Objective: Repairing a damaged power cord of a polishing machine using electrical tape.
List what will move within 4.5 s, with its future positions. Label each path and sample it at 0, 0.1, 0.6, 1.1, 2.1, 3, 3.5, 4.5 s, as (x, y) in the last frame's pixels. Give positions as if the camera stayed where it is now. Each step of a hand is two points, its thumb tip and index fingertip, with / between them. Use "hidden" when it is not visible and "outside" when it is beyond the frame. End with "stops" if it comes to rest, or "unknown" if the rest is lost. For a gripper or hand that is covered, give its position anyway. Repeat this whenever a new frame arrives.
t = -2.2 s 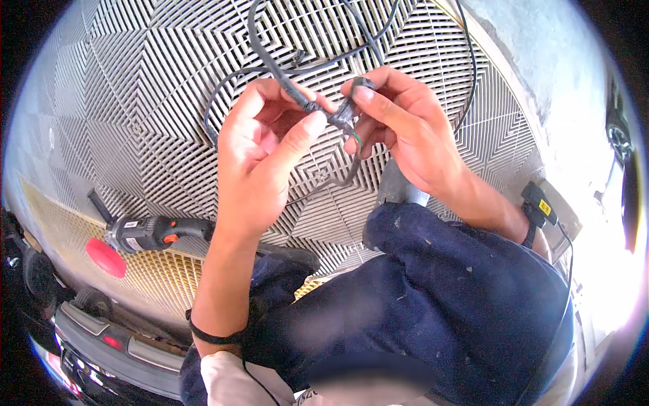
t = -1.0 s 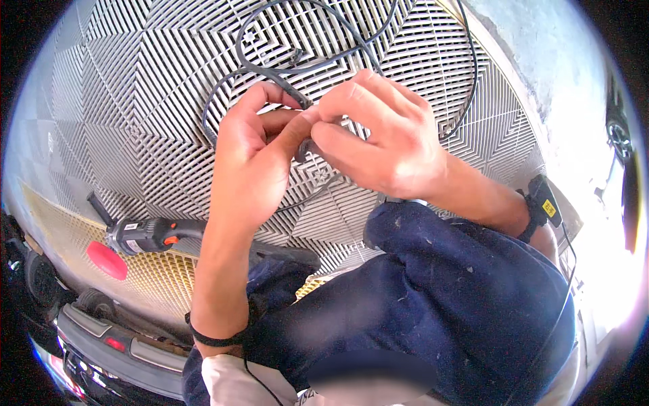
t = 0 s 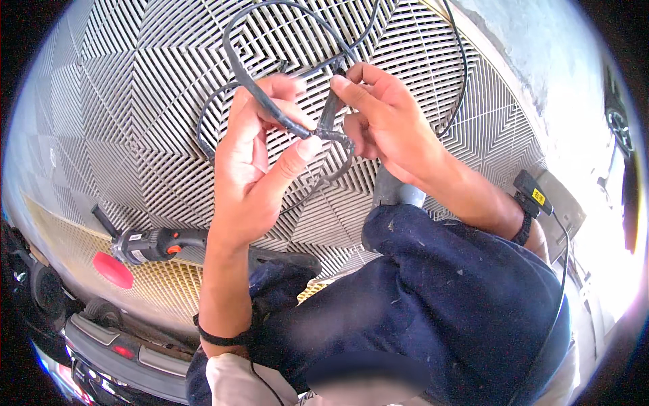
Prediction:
black power cord: (312, 133) (317, 139) (273, 103) (283, 101) (319, 102) (246, 133) (259, 88) (228, 134)
strip of black electrical tape: (332, 101) (329, 117) (310, 130) (291, 143) (359, 53) hidden hidden (293, 71)
left hand: (312, 139)/(302, 117) (323, 149)/(318, 123) (269, 98)/(263, 95) (296, 109)/(291, 121) (312, 124)/(306, 95) (241, 114)/(242, 99) (238, 115)/(240, 99) (234, 124)/(235, 113)
right hand: (341, 77)/(340, 97) (333, 85)/(333, 101) (376, 86)/(376, 93) (314, 135)/(315, 123) (368, 72)/(384, 85) (302, 109)/(294, 123) (291, 142)/(292, 119) (335, 67)/(343, 68)

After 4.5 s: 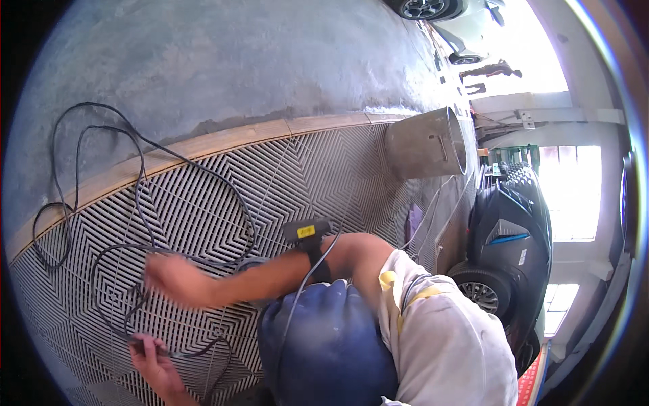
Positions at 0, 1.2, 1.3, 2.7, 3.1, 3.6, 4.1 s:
black power cord: (147, 346) (151, 345) (151, 345) (165, 336) (159, 343) (148, 344) (152, 348)
strip of black electrical tape: (139, 297) (188, 287) (190, 286) (146, 325) stops
left hand: (144, 340)/(141, 333) (168, 358)/(126, 334) (168, 358)/(126, 335) (182, 346)/(158, 339) (174, 357)/(142, 357) (167, 361)/(150, 378) (181, 363)/(137, 371)
right hand: (150, 281)/(155, 274) (193, 277)/(181, 283) (197, 277)/(182, 284) (150, 318)/(150, 310) (140, 301)/(124, 288) (140, 324)/(127, 301) (152, 331)/(137, 309)

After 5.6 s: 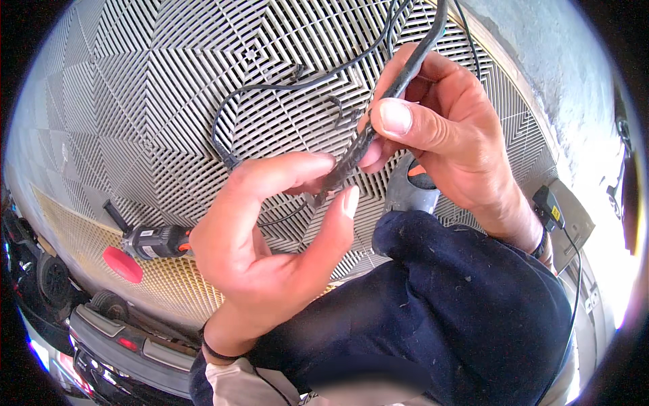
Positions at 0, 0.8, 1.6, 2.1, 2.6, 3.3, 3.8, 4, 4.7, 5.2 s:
black power cord: (350, 160) (356, 151) (361, 152) (342, 134) (357, 153) (347, 118) (382, 93) (382, 93) (389, 62) (403, 127)
left hand: (340, 196)/(317, 161) (370, 204)/(345, 171) (352, 181)/(338, 179) (332, 163)/(315, 119) (320, 181)/(308, 155) (329, 148)/(313, 117) (380, 132)/(390, 140) (377, 143)/(392, 148) (354, 162)/(370, 167) (383, 186)/(372, 158)
right hand: (388, 105)/(377, 95) (384, 99)/(372, 94) (402, 62)/(374, 96) (418, 71)/(365, 64) (422, 79)/(378, 60) (440, 15)/(388, 20) outside outside outside outside

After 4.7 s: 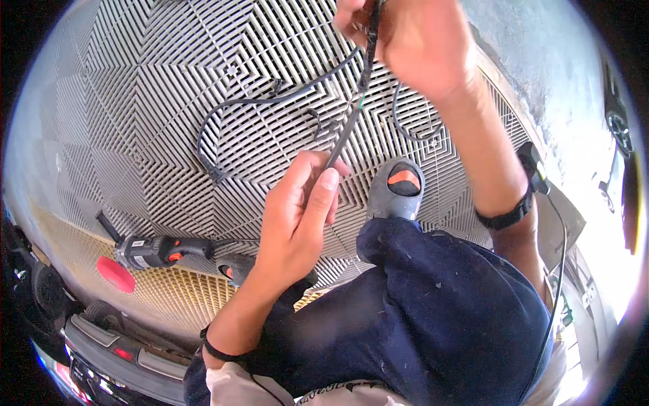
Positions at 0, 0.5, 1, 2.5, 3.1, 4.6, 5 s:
black power cord: (365, 76) (366, 139) (328, 151) (337, 173) (335, 165) (336, 25) (336, 25)
left hand: (332, 174)/(349, 178) (354, 197)/(344, 171) (311, 192)/(314, 169) (342, 206)/(328, 195) (322, 207)/(329, 189) (248, 392)/(233, 369) outside
right hand: outside outside (364, 134)/(358, 137) (369, 190)/(362, 192) (371, 178)/(360, 183) outside/(451, 371) outside

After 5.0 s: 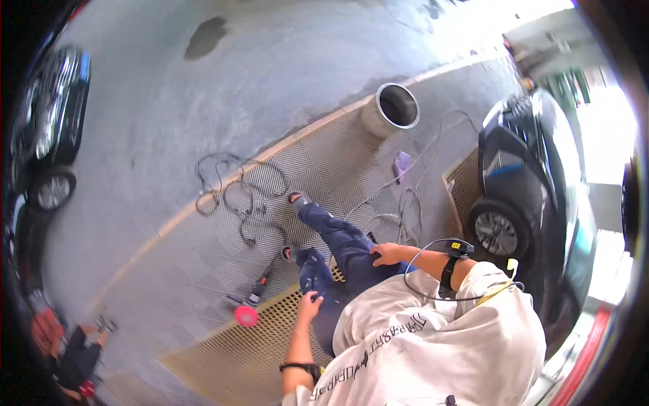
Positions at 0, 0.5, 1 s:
left hand: (322, 298)/(316, 293) (242, 226)/(239, 227) (448, 154)/(442, 150)
right hand: (373, 267)/(371, 253) (411, 251)/(410, 249) (461, 194)/(457, 196)

